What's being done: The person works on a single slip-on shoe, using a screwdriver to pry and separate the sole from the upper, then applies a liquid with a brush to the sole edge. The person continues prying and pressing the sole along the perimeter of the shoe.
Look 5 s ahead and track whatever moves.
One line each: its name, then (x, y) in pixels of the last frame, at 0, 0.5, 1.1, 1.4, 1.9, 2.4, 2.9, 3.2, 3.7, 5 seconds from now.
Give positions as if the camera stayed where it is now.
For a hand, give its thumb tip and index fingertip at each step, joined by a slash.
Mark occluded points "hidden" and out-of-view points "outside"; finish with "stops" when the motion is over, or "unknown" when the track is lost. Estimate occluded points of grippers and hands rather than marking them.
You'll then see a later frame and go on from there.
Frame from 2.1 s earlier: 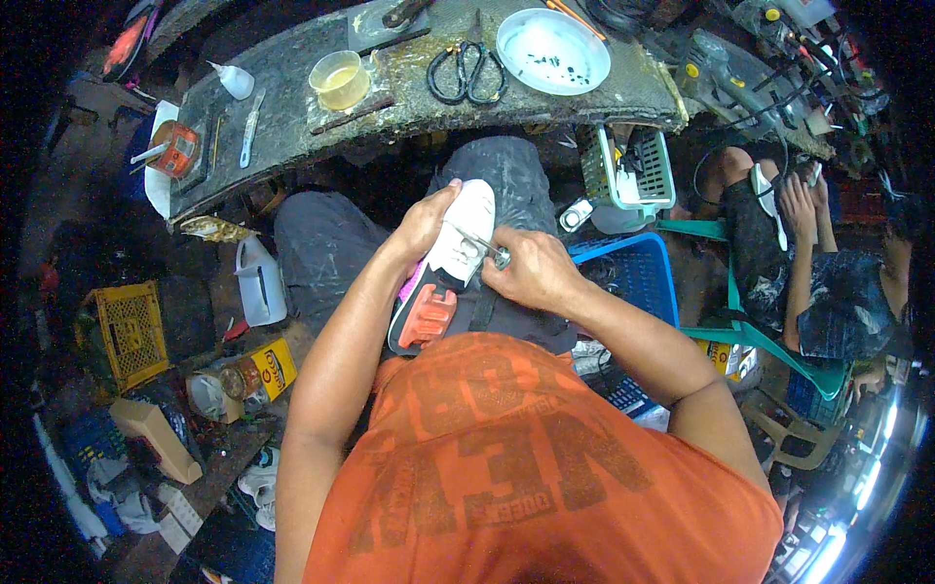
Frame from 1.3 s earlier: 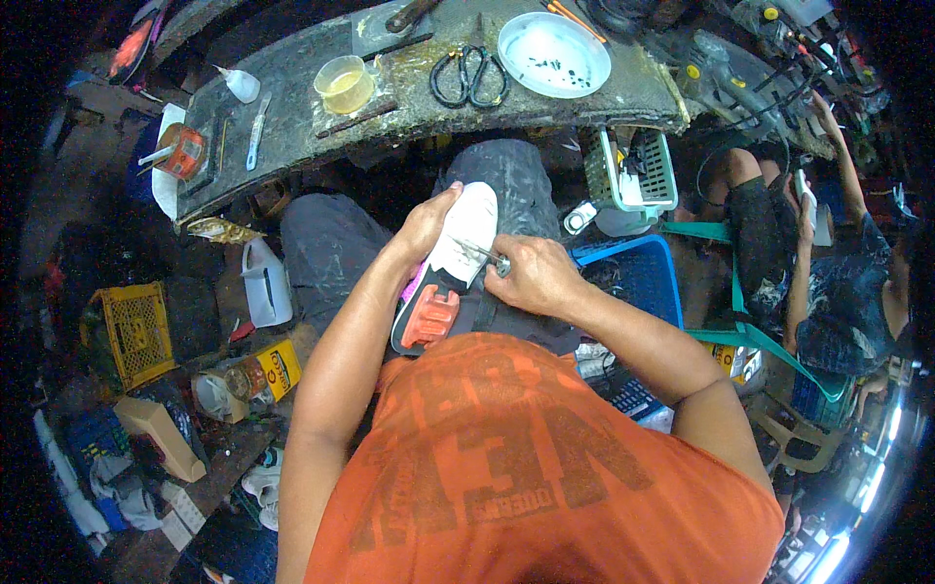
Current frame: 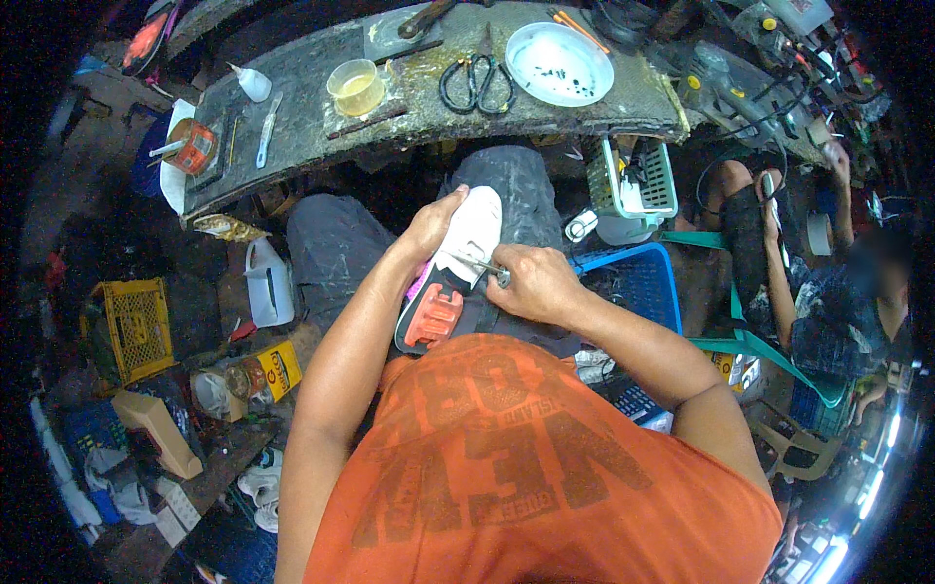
sneaker with white and orange sole: (451, 270) (452, 268) (450, 268) (450, 267) (449, 267) (449, 268) (451, 267) (451, 269) (450, 265) (441, 254)
orange-handled screwdriver tool: (501, 274) (507, 257) (501, 275) (501, 273) (500, 272) (500, 273) (501, 269) (505, 258) (496, 277) (540, 259)
left hand: (465, 186)/(483, 208) (464, 187)/(484, 212) (460, 187)/(481, 209) (461, 185)/(479, 208) (460, 187)/(477, 209) (461, 185)/(478, 207) (464, 186)/(482, 210) (464, 186)/(482, 211) (461, 185)/(480, 206) (422, 217)/(462, 216)
right hand: (491, 281)/(501, 268) (494, 264)/(506, 253) (492, 279)/(504, 268) (493, 277)/(503, 267) (493, 277)/(502, 267) (492, 279)/(502, 268) (492, 279)/(502, 267) (493, 268)/(505, 258) (490, 282)/(497, 269) (499, 262)/(508, 256)

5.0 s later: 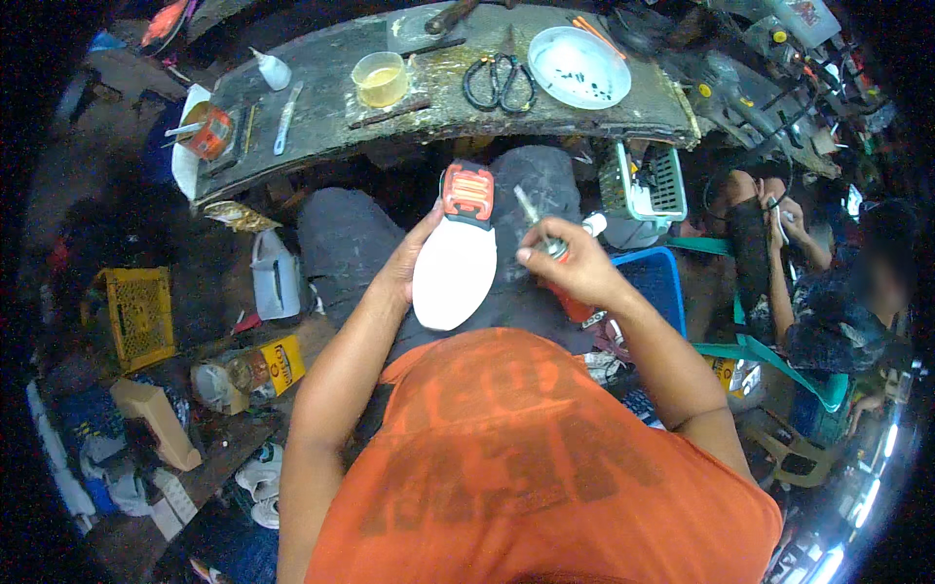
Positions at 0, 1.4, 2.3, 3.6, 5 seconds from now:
sneaker with white and orange sole: (457, 248) (461, 268) (464, 267) stops
orange-handled screwdriver tool: (557, 255) (534, 291) (534, 284) (526, 288) (520, 273)
right hand: (517, 257)/(525, 252) (530, 303)/(539, 295) (528, 303)/(536, 294) (525, 299)/(532, 289) (521, 283)/(530, 275)

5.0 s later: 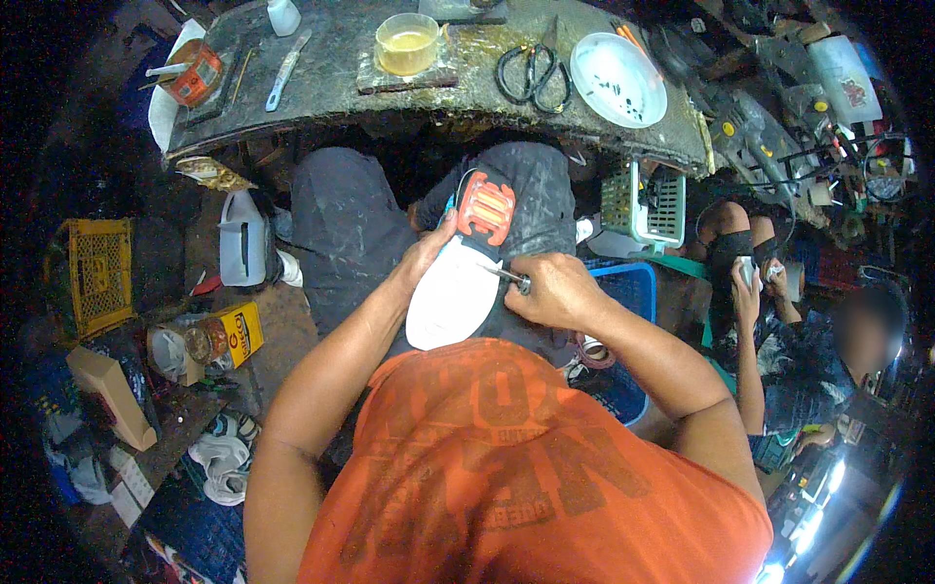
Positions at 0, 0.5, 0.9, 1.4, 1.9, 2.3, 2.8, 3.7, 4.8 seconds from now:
sneaker with white and orange sole: (462, 263) (461, 255) (431, 226) (447, 215) (415, 301) (414, 325) (396, 261) (339, 267) (331, 268)
orange-handled screwdriver tool: (522, 283) (523, 292) (550, 291) (528, 293) (541, 284) (546, 291) (633, 265) (687, 114) (687, 114)
gray square slab: (462, 9) (462, 9) (462, 9) (462, 9) (462, 9) (462, 9) (462, 9) outside (395, 22)
left hand: (450, 210)/(481, 207) (448, 204)/(484, 209) (396, 213)/(434, 195) (396, 179)/(435, 164) (372, 345)/(393, 307) (342, 347)/(405, 285) (384, 267)/(395, 222) (293, 298)/(323, 265) (245, 293)/(276, 224)
right hand: (515, 289)/(524, 281) (517, 299)/(522, 285) (507, 289)/(518, 285) (488, 294)/(509, 281) (508, 302)/(512, 283) (509, 300)/(516, 284) (633, 276)/(618, 238) outside (366, 320)/(364, 211)

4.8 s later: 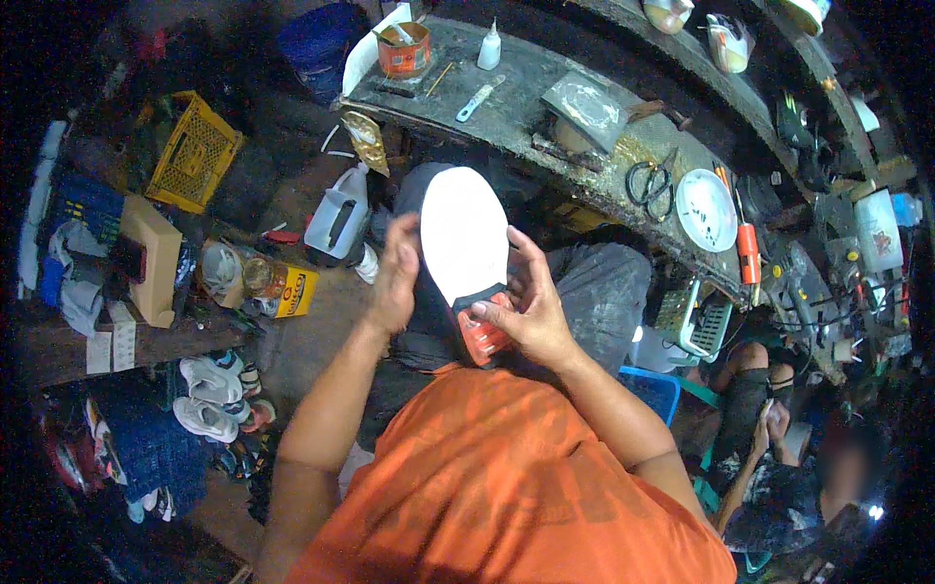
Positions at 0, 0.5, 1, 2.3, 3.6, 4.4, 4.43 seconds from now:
sneaker with white and orange sole: (467, 260) (455, 266) (469, 272) (482, 272) (372, 253) (259, 279) (259, 281)
long glue-stained brush: (389, 41) (389, 41) (389, 41) (389, 41) (389, 41) (400, 14) (400, 13)
left hand: (400, 237)/(434, 206) (386, 194)/(449, 187) (395, 198)/(465, 191) (411, 187)/(484, 188) (306, 224)/(350, 197) (207, 280)/(227, 229) (208, 280)/(228, 230)
right hand: (472, 314)/(505, 233) (478, 274)/(489, 263) (504, 248)/(512, 244) (615, 216)/(595, 242) (613, 117)/(614, 109) (392, 2)/(408, 2) outside

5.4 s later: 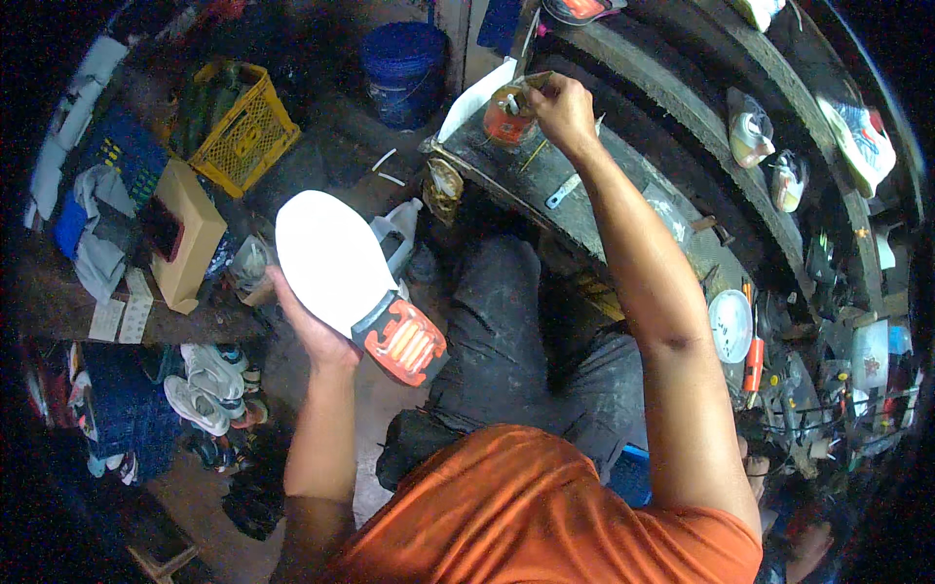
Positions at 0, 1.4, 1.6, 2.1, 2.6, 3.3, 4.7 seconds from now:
sneaker with white and orange sole: (352, 283) (454, 322) (463, 326) (474, 326) (486, 337) (496, 349) (481, 374)
long glue-stained brush: (538, 82) (588, 301) (579, 336) (582, 365) (580, 353) (576, 357) (625, 373)
left hand: (262, 275)/(305, 236) (357, 318)/(426, 263) (352, 334)/(449, 270) (427, 360)/(445, 257) (414, 354)/(464, 267) (428, 305)/(503, 294) (473, 262)/(533, 293)
right hand: (529, 79)/(534, 74) (583, 311)/(601, 284) (574, 345)/(597, 323) (572, 381)/(597, 358) (575, 378)/(595, 357) (572, 369)/(589, 351) (634, 381)/(631, 366)

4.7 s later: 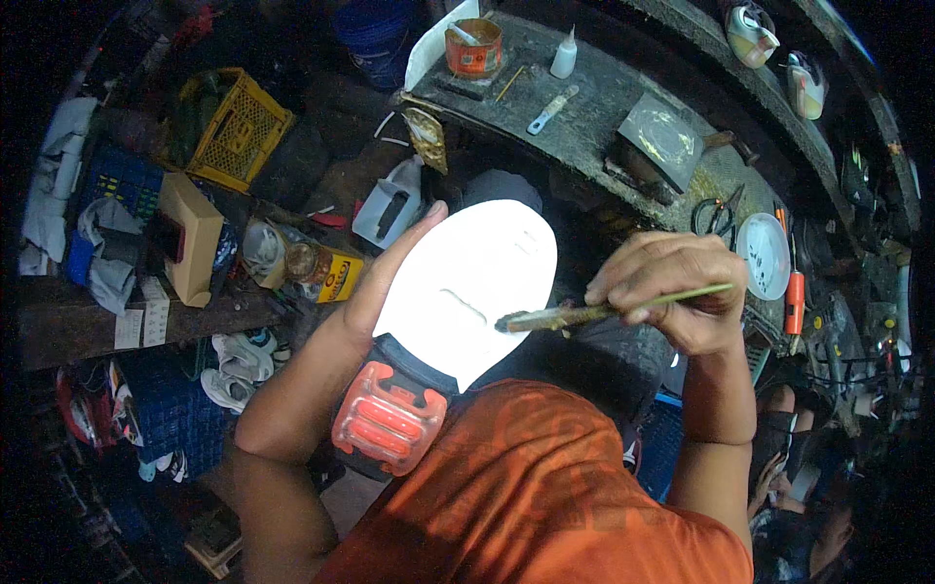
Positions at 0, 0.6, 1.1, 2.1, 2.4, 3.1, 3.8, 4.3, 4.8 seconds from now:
sneaker with white and orange sole: (450, 321) (432, 299) (385, 251) (377, 237) (376, 231) (387, 247) (389, 250) (416, 245) (447, 269)
long glue-stained brush: (606, 310) (621, 265) (540, 28) (500, 6) (498, 72) (452, 236) (458, 272) (468, 332) (486, 321)
left hand: (424, 198)/(504, 224) (390, 192)/(469, 201) (307, 227)/(363, 191) (414, 276)/(367, 220) (403, 248)/(338, 213) (372, 268)/(349, 231) (443, 283)/(348, 248) (457, 283)/(364, 217) (481, 328)/(410, 220)
right hand: (619, 321)/(612, 301) (616, 289)/(622, 272) (544, 36)/(544, 19) outside (529, 56)/(508, 55) (469, 239)/(467, 202) (475, 271)/(466, 234) (481, 337)/(467, 313) (513, 342)/(502, 307)

